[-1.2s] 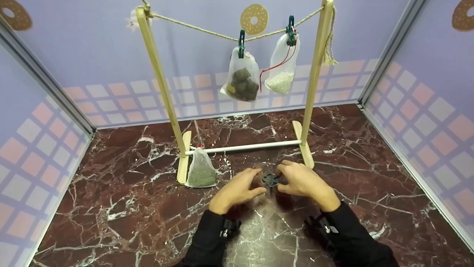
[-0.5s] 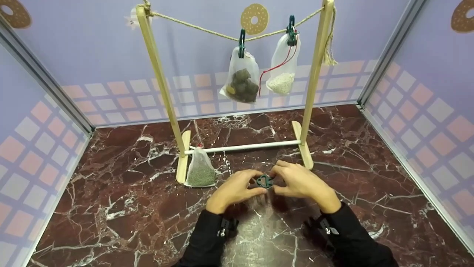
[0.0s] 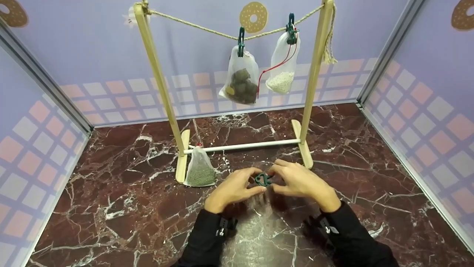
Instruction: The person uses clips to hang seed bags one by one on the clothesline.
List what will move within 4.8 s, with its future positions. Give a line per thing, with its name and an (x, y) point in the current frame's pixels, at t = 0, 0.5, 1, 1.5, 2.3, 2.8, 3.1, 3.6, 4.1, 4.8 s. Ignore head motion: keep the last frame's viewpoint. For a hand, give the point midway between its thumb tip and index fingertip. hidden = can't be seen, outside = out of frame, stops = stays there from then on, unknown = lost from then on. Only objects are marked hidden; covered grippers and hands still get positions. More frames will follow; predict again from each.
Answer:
dark green plastic clip: (263, 179) (261, 178) (258, 173) (256, 165) (255, 164) (257, 163) (262, 161) stops
left hand: (262, 177) (261, 177) (258, 173) (253, 166) (254, 165) (254, 163) (238, 154) (194, 154) (194, 160) (199, 165)
right hand: (269, 178) (266, 177) (263, 171) (264, 166) (263, 161) (264, 160) (268, 157) stops

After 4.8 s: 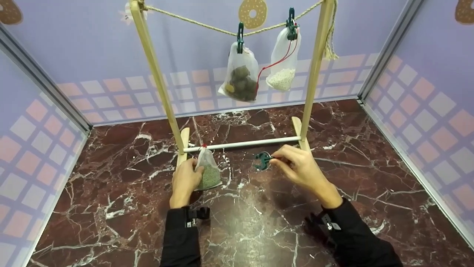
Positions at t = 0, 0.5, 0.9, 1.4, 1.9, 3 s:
dark green plastic clip: (263, 160) (263, 160) (262, 162) (261, 162) (257, 158) (245, 101)
mesh bag of green seeds: (207, 171) (207, 170) (207, 165) (207, 161) (208, 151) (203, 113)
left hand: (199, 163) (199, 161) (199, 156) (198, 153) (201, 142) (192, 97)
right hand: (268, 158) (268, 158) (268, 160) (267, 160) (263, 157) (250, 99)

